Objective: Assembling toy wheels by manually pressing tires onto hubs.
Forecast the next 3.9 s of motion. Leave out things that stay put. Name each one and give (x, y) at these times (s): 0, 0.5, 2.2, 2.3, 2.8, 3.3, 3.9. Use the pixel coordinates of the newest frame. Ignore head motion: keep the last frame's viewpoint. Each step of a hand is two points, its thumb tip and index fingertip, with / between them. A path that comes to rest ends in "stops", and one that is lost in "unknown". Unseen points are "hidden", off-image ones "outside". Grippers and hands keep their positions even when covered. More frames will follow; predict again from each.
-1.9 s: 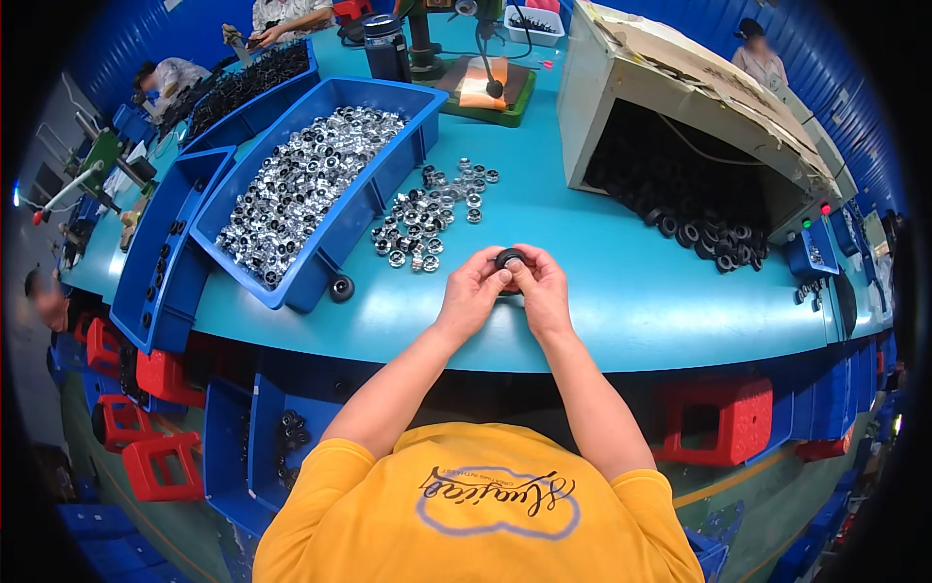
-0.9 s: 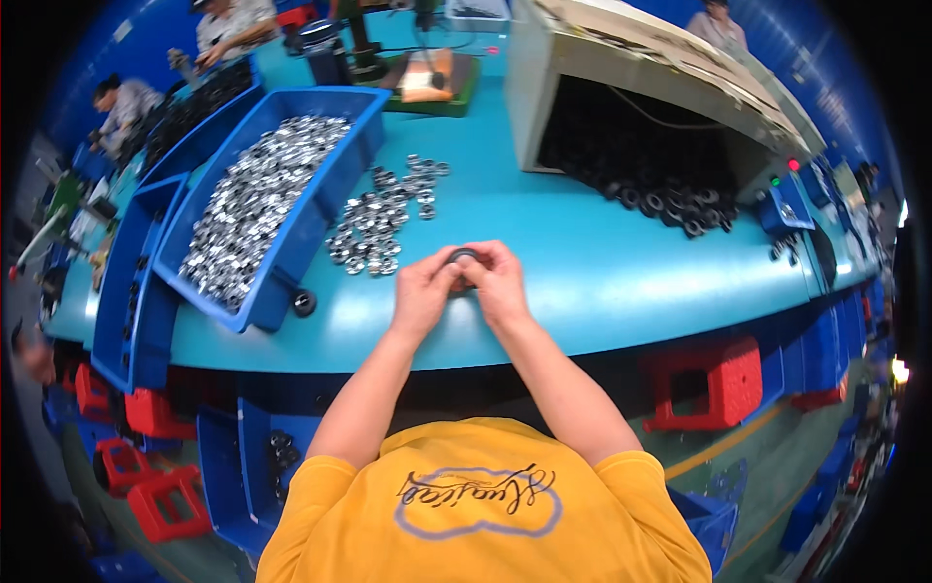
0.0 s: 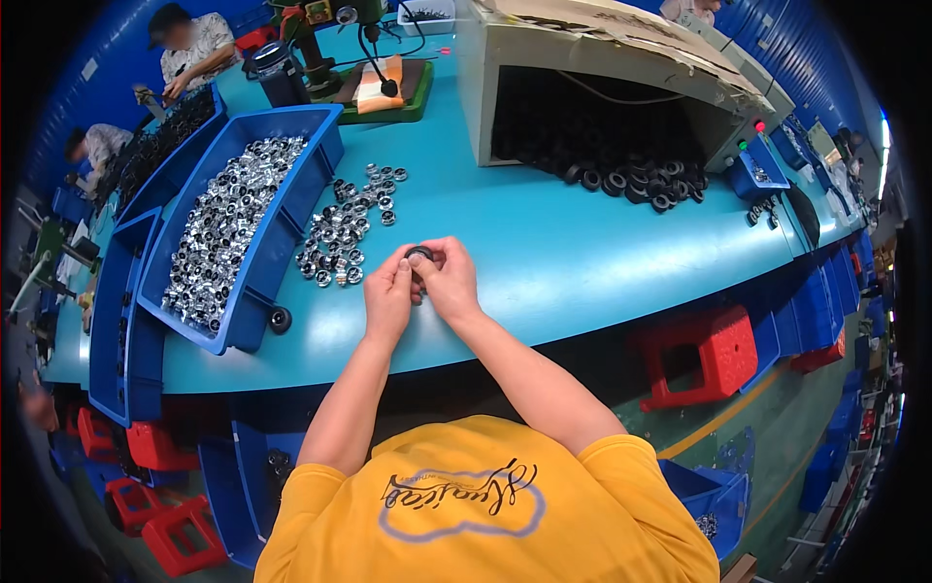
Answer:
left hand: (406, 261)/(416, 247) (428, 269)/(425, 239) (417, 257)/(420, 244) (419, 260)/(424, 244) (425, 269)/(421, 247) (434, 278)/(429, 240) (435, 280)/(434, 246)
right hand: (413, 259)/(423, 251) (433, 252)/(431, 246) (425, 251)/(424, 249) (428, 252)/(427, 248) (434, 258)/(433, 254) stops

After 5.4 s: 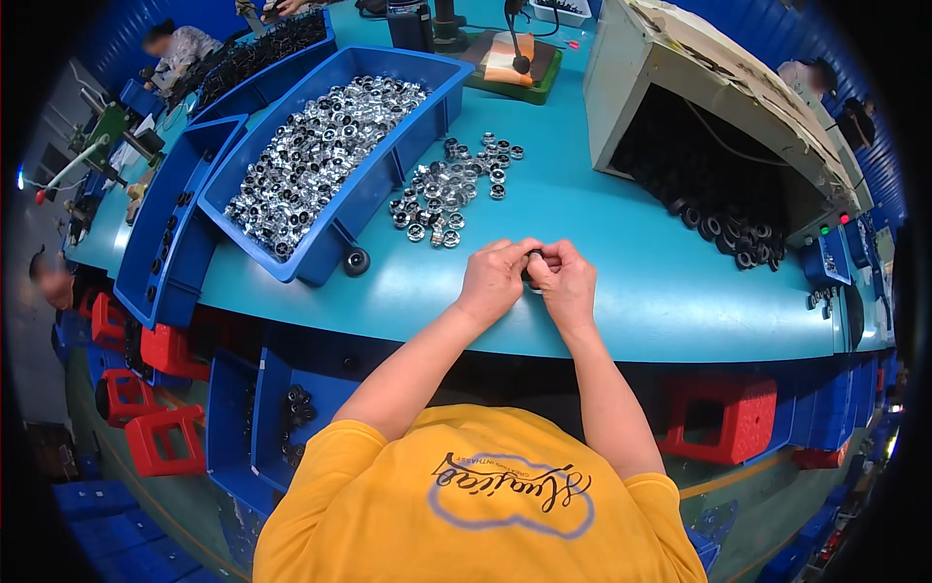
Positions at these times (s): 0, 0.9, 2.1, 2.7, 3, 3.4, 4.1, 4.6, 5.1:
black toy wheel with chrome hub: (533, 262) (534, 258) (523, 259) (519, 256) (531, 247) (529, 253) (384, 287) stops
left hand: (522, 261)/(536, 246) (531, 276)/(542, 239) (517, 243)/(524, 239) (522, 255)/(530, 237) (531, 269)/(534, 232) (531, 274)/(534, 242) (393, 307)/(374, 274) (408, 306)/(402, 282) (517, 287)/(530, 273)
right hand: (533, 257)/(538, 258) (537, 255)/(539, 251) (531, 259)/(526, 251) (537, 256)/(531, 247) (549, 249)/(542, 239) (549, 249)/(539, 244) (531, 261)/(526, 256) (629, 260)/(626, 257) (739, 274)/(746, 269)

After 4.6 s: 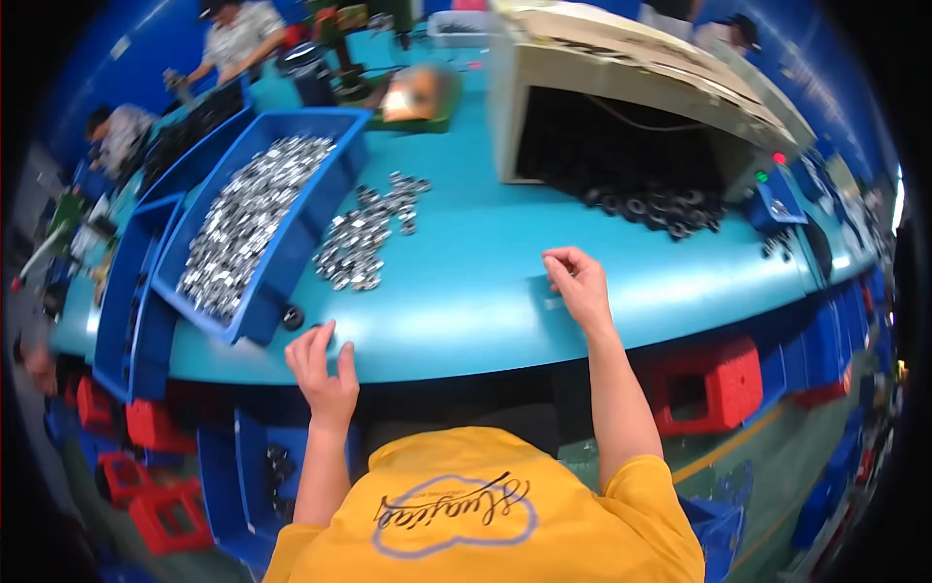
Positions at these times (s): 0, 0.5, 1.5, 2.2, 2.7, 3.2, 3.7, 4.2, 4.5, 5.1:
black rubber tire: hidden (679, 235) (470, 247) (469, 261) (466, 262) (464, 261) (465, 260) (378, 242) (401, 241) (439, 252)
chrome wheel hub: (408, 227) (408, 227) (408, 227) (408, 227) (408, 227) (408, 227) (408, 227) (408, 227) (431, 226) (446, 253)
left hand: (343, 347)/(331, 326) (442, 312)/(449, 295) (468, 266)/(465, 248) (464, 270)/(463, 273) (458, 266)/(460, 269) (456, 265)/(459, 269) (458, 264)/(461, 266) (361, 246)/(380, 245) (381, 239)/(401, 239) (430, 244)/(438, 241)
right hand: (549, 261)/(547, 259) (677, 247)/(684, 240) (478, 251)/(473, 259) (471, 267)/(476, 269) (462, 278)/(473, 272) (464, 281)/(475, 275) (465, 278)/(478, 275) (426, 237)/(429, 224) (425, 237)/(430, 222) (453, 263)/(453, 239)

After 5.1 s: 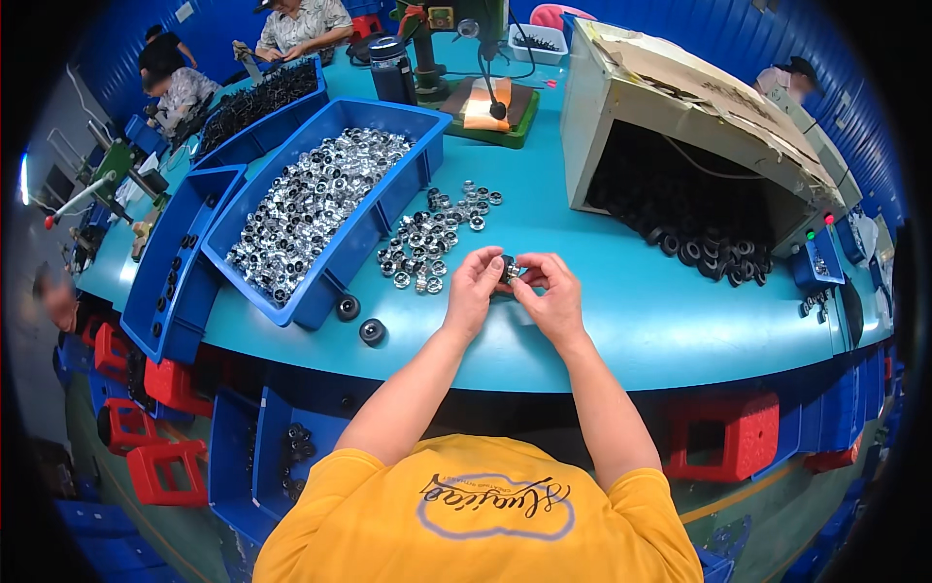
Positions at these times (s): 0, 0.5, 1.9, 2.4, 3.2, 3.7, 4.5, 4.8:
left hand: (495, 260)/(503, 257) (507, 266)/(510, 262) (512, 278)/(512, 265) stops

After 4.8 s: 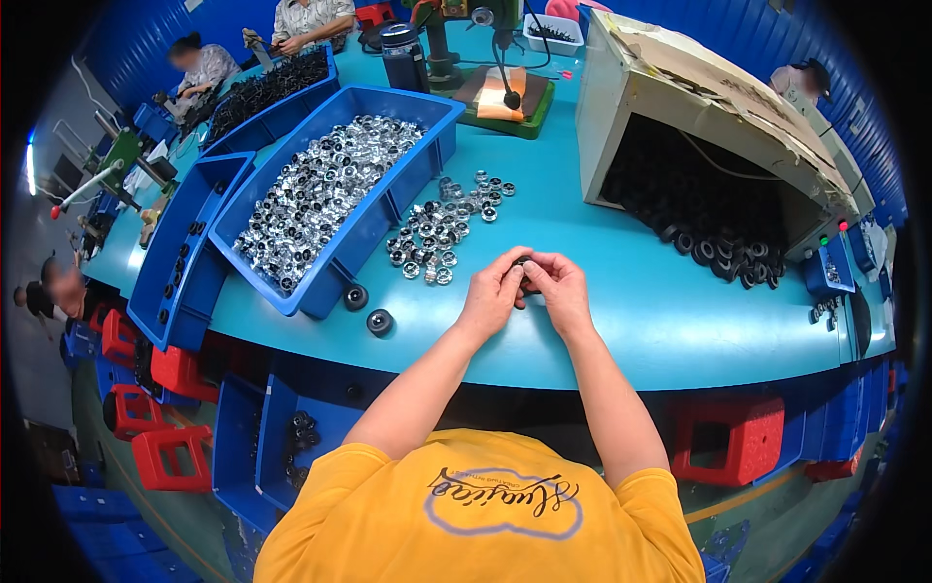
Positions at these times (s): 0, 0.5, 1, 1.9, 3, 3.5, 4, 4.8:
black rubber tire: (523, 267) (520, 267) (511, 266) (517, 266) (514, 270) (515, 270) (517, 270) (412, 280)
chrome wheel hub: hidden hidden hidden (518, 266) hidden (515, 270) (518, 269) (413, 279)
left hand: (520, 271)/(529, 253) (518, 266)/(526, 253) (514, 263)/(518, 249) (510, 263)/(523, 251) (532, 285)/(513, 258) (527, 282)/(510, 262) (520, 282)/(508, 261) (426, 295)/(410, 265)

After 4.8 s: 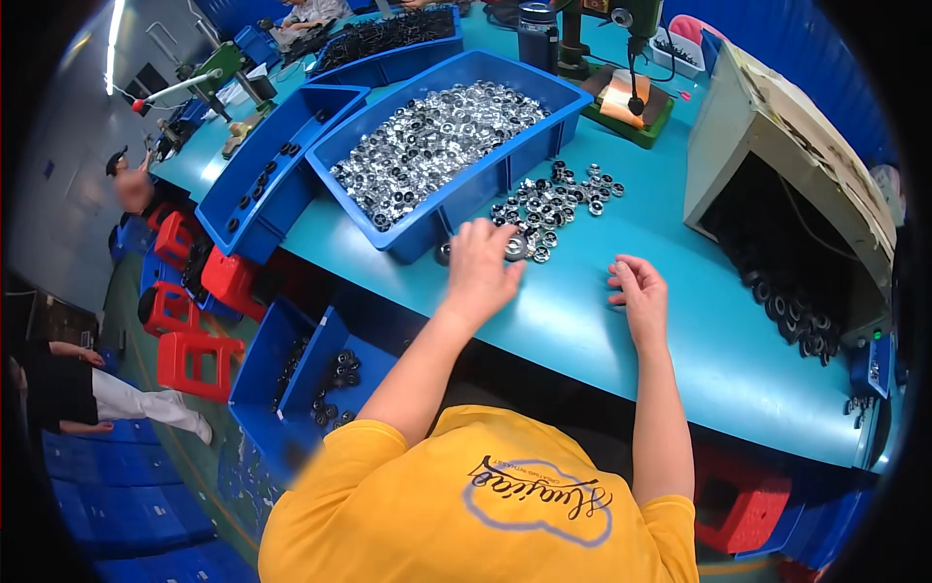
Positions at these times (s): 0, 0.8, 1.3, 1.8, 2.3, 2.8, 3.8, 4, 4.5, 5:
black rubber tire: (514, 248) (491, 252) stops
chrome wheel hub: (514, 248) (498, 249) (488, 250) stops
black rubber tire: hidden hidden (764, 301) (634, 266) (625, 278) (621, 275) stops
left hand: (521, 267)/(514, 233) (537, 261)/(544, 244) (593, 282)/(600, 268) (625, 286)/(630, 268) (620, 290)/(619, 291) (612, 281)/(613, 279) (617, 287)/(611, 289) (613, 279)/(610, 283) (613, 280)/(618, 281) (612, 289)/(606, 286)
right hand: (619, 267)/(616, 261) (714, 273)/(717, 266) (753, 303)/(759, 298) (642, 270)/(632, 274) (630, 280)/(629, 288) (614, 287)/(621, 289) (623, 283)/(621, 286) (616, 288)/(619, 290) (618, 295)/(623, 292) (625, 283)/(620, 286)

